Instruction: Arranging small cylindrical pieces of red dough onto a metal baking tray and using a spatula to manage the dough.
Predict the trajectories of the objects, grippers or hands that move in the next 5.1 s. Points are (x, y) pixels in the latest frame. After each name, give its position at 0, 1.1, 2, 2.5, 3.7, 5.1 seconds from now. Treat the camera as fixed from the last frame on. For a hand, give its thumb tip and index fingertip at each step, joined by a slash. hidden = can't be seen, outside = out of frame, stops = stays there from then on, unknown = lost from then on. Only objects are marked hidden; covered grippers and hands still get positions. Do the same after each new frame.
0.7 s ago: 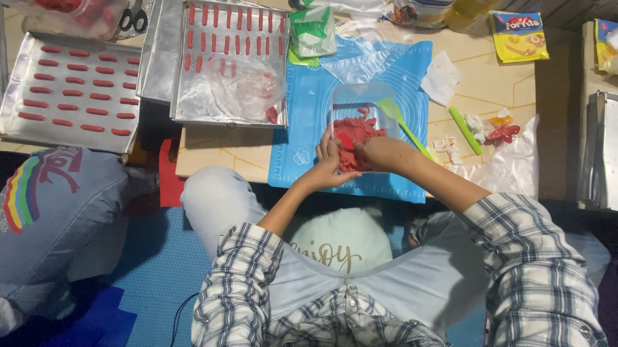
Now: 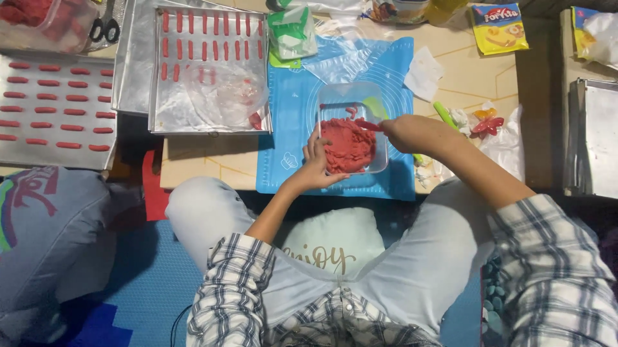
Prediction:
red spatula: (368, 125) (369, 144) (380, 120) (373, 130) (355, 108) (345, 114)
left hand: (350, 172)/(332, 143) (339, 173)/(326, 126) (349, 169)/(336, 128) (336, 152)/(320, 119) (334, 155)/(323, 122) (341, 156)/(326, 119)
right hand: (391, 136)/(388, 134) (382, 153)/(373, 146) (400, 126)/(397, 121) (404, 145)/(395, 136) (379, 110)/(381, 112) (376, 120)/(365, 115)

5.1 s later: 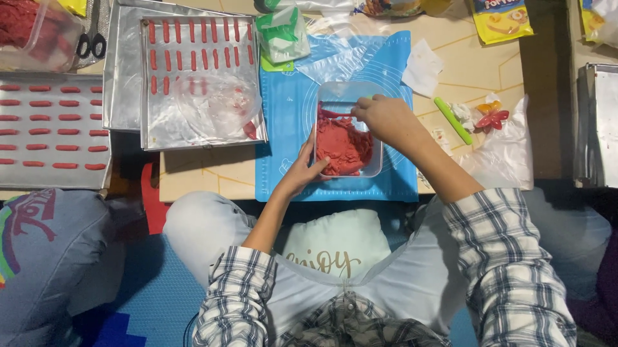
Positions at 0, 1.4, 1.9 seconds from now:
red spatula: (337, 115) (334, 116) (340, 142)
left hand: (335, 159)/(318, 121) (344, 176)/(313, 120) (342, 181)/(313, 121)
right hand: (370, 119)/(357, 115) (363, 124)/(351, 116) (356, 150)/(354, 151)

